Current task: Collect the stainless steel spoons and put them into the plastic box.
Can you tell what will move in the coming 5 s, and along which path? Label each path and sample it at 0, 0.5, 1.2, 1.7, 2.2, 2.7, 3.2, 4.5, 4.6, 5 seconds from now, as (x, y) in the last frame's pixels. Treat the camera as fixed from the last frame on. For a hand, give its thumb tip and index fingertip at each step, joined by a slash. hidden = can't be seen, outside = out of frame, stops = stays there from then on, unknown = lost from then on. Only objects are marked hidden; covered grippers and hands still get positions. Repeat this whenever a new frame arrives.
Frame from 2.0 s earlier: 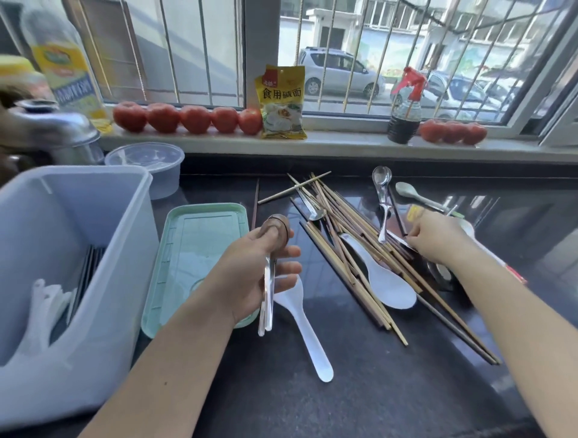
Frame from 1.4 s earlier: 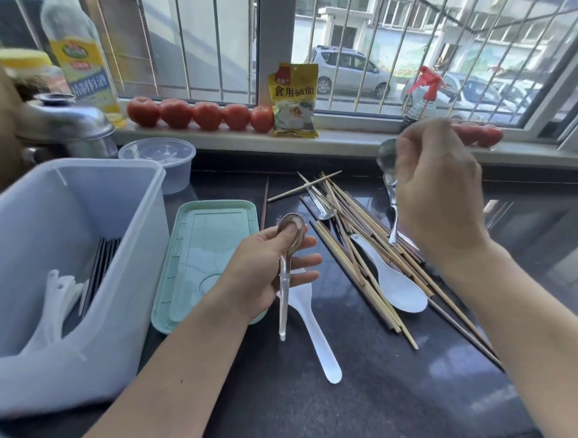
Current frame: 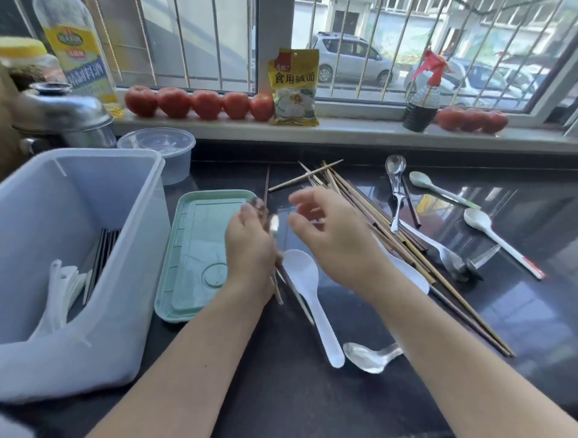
bunch of stainless steel spoons: (269, 248) (276, 255) (300, 262) (267, 246) (269, 248) (275, 252) (284, 261) (280, 270) (287, 271) (300, 285)
stainless steel spoon: (375, 357) (385, 367) (317, 263) (284, 257) (284, 254) hidden hidden hidden hidden hidden
stainless steel spoon: (322, 195) (322, 195) (322, 195) (322, 195) (319, 192) (340, 163) (322, 229) (338, 247) (326, 250) (307, 272)
light wooden chopstick: (305, 175) (305, 175) (305, 175) (305, 175) (341, 188) (331, 203) stops
left hand: (243, 203)/(268, 212) (270, 212)/(286, 225) (297, 203)/(324, 232) (258, 201)/(272, 210) (259, 208)/(275, 213) (274, 191)/(290, 206) (292, 203)/(307, 205) (275, 193)/(288, 213) (286, 192)/(301, 211) (317, 217)/(309, 210)
right hand: (292, 219)/(287, 205) (367, 298)/(355, 310) (322, 244)/(319, 250) (343, 204)/(332, 206) (334, 221)/(322, 224) (355, 119)/(347, 121) (339, 202)/(328, 186) (335, 192)/(332, 195) (325, 195)/(323, 198) (323, 208)/(316, 219)

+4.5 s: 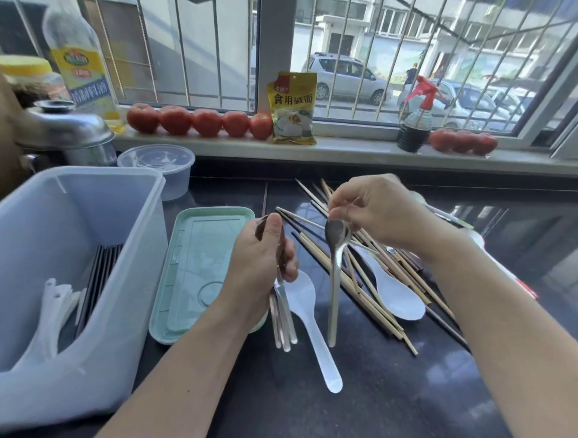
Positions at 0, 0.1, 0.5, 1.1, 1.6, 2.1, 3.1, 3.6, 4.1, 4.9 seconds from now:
bunch of stainless steel spoons: (278, 289) (285, 291) (298, 305) (311, 314) (307, 298) (281, 253) (313, 274) (310, 291) (309, 288) (317, 310)
stainless steel spoon: (336, 266) (324, 269) (306, 292) hidden hidden hidden hidden hidden hidden hidden
stainless steel spoon: hidden hidden hidden (474, 276) (369, 247) (288, 261) hidden hidden hidden hidden
stainless steel spoon: (439, 272) (439, 272) (439, 272) (439, 272) (439, 272) (439, 272) (439, 272) (458, 267) (403, 229) (318, 292)
left hand: (274, 213)/(286, 232) (285, 212)/(299, 230) (315, 237)/(307, 229) (327, 250)/(343, 250) (299, 226)/(304, 231) (278, 224)/(288, 225) (286, 250)/(282, 231) (291, 243)/(296, 232) (290, 213)/(313, 205) (317, 236)/(327, 211)
right hand: (332, 212)/(330, 214) (323, 214)/(321, 218) (320, 228)/(314, 238) (476, 295)/(482, 296) (337, 259)/(351, 246) (288, 251)/(280, 245) (458, 280)/(460, 263) (473, 279)/(470, 262) (418, 189)/(413, 195) (302, 215)/(309, 258)

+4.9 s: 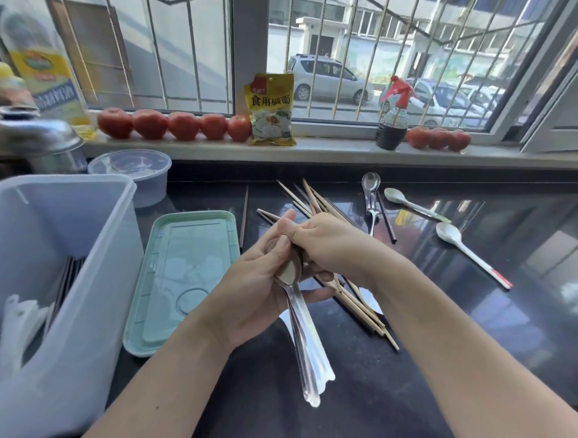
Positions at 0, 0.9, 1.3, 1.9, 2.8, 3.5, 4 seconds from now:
bunch of stainless steel spoons: (296, 312) (252, 295) (257, 291) (258, 274) (255, 285) (253, 292) (264, 279)
stainless steel spoon: (370, 188) (361, 184) (342, 172) (263, 244) (281, 287) (267, 294) hidden
small stainless steel spoon: hidden hidden hidden (366, 191) (375, 183) (291, 200) (269, 260)
left hand: (294, 237)/(304, 212) (238, 225)/(246, 234) (242, 223)/(252, 234) (219, 211)/(236, 220) (232, 224)/(236, 224) (217, 212)/(233, 225) (245, 224)/(256, 202)
right hand: (279, 216)/(287, 259) (366, 200)/(373, 192) (349, 188)/(350, 192) (285, 255)/(273, 259) (348, 197)/(344, 200) (314, 227)/(299, 214) (297, 273)/(282, 264)

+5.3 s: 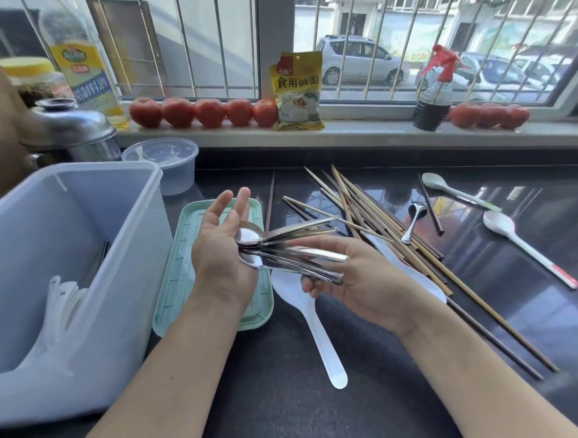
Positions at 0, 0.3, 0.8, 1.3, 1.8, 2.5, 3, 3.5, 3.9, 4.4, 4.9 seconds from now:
bunch of stainless steel spoons: (278, 253) (278, 254) (267, 240) (261, 258) (302, 275) outside (35, 156) (8, 147) outside outside (1, 131)
short stainless steel spoon: (413, 221) (413, 221) (413, 221) hidden hidden outside (14, 92) hidden hidden hidden hidden
left hand: (237, 214)/(239, 194) (235, 225)/(246, 211) (259, 209)/(258, 206) (253, 229)/(247, 220) (290, 209)/(297, 205) outside (20, 98)/(23, 99) outside/(28, 87) outside/(37, 87) outside outside/(19, 71)
right hand: (308, 268)/(286, 254) (328, 218)/(288, 248) (287, 266)/(282, 270) (403, 208)/(416, 206) (413, 207)/(415, 198) (67, 192)/(54, 215) (66, 107)/(61, 88) outside/(14, 158) (7, 125)/(23, 147) outside/(35, 94) outside/(39, 72)

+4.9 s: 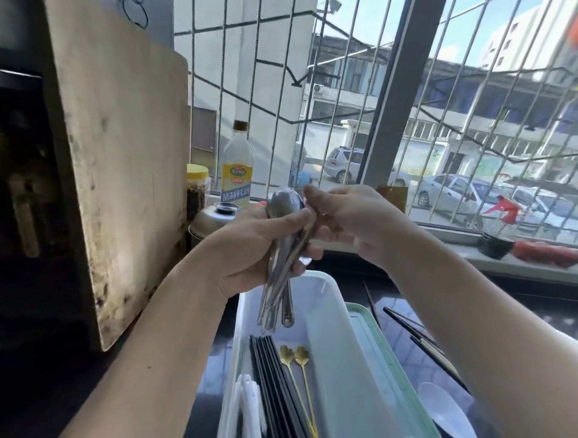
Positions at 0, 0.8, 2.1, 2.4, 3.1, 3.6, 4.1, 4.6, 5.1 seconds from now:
bunch of stainless steel spoons: (282, 253) (265, 243) (247, 248) (249, 241) (274, 253) (258, 242) (246, 230) (247, 233) (251, 237)
left hand: (314, 215)/(325, 222) (279, 213)/(286, 217) (258, 212)/(255, 212) (259, 213)/(258, 209) (299, 219)/(310, 225) (271, 208)/(282, 216) (258, 205)/(259, 211) (261, 208)/(260, 213) (264, 209)/(264, 213)
right hand: (299, 191)/(303, 212) (275, 326)/(299, 344) (283, 322)/(287, 334) (289, 331)/(298, 350) (297, 206)/(291, 209) (328, 185)/(332, 191) (284, 348)/(303, 365) (286, 355)/(295, 342) (290, 341)/(290, 329)

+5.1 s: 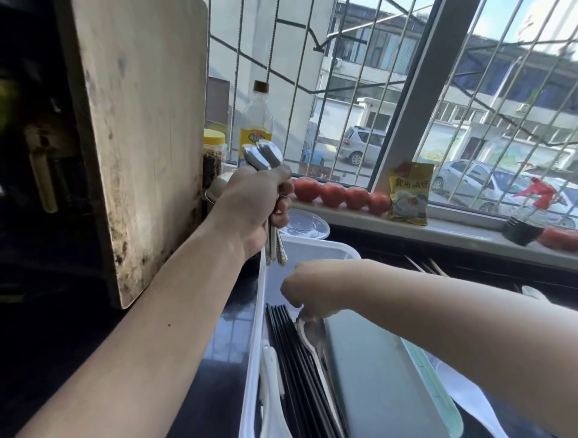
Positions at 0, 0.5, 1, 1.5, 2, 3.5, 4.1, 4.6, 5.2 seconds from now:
bunch of stainless steel spoons: (272, 200) (292, 211) (266, 199) (293, 215) (294, 219) (280, 208) (263, 206) (278, 213) (283, 209)
left hand: (287, 171)/(288, 176) (319, 178)/(334, 192) (287, 166)/(286, 176) (320, 181)/(330, 192) (308, 172)/(326, 183) (295, 183)/(303, 184) (286, 178)/(293, 181) (301, 170)/(306, 179) (314, 163)/(317, 179)
right hand: (306, 311)/(306, 299) (327, 151)/(322, 169) (305, 267)/(312, 271) (315, 155)/(319, 157) (356, 141)/(346, 136) (306, 305)/(321, 296) (361, 139)/(345, 145) (321, 289)/(322, 298) (341, 164)/(333, 153)

